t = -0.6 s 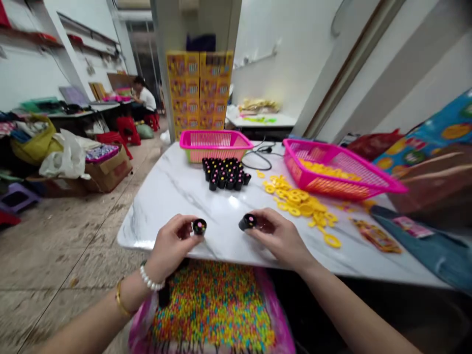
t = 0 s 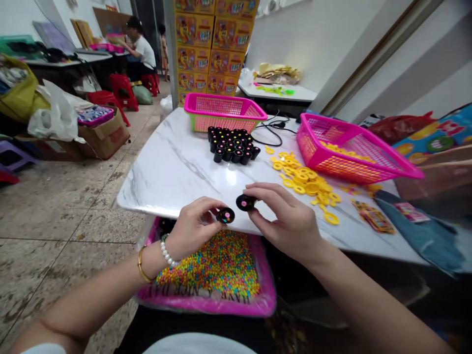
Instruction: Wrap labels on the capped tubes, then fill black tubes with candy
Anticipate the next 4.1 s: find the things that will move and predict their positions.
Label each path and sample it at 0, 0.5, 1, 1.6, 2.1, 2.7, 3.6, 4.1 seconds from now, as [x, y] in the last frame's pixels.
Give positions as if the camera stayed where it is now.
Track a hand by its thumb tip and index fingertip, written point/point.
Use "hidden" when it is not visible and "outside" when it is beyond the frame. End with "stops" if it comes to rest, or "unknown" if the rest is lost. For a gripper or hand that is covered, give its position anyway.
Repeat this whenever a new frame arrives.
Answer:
black plastic tube with pink center: [225, 214] [224, 212] [221, 196] [212, 166] [215, 171] [221, 214] [222, 195] [220, 178]
black plastic tube with pink center: [246, 203] [237, 202] [240, 204] [223, 176] [227, 174] [228, 170] stops
left hand: [222, 222]/[227, 211] [224, 223]/[226, 208] [222, 202]/[227, 190] [211, 172]/[216, 165] [212, 175]/[223, 168] [222, 214]/[230, 222] [220, 199]/[226, 192] [218, 185]/[220, 179]
right hand: [255, 205]/[243, 196] [232, 212]/[232, 201] [237, 213]/[237, 202] [223, 180]/[221, 175] [229, 177]/[224, 170] [229, 177]/[226, 169] [229, 176]/[226, 169] [235, 172]/[228, 160]

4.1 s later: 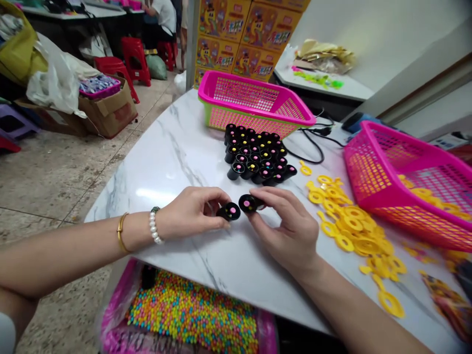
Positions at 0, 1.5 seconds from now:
black plastic tube with pink center: [230, 210] [179, 297]
left hand: [226, 224]/[230, 211] [177, 303]/[181, 286]

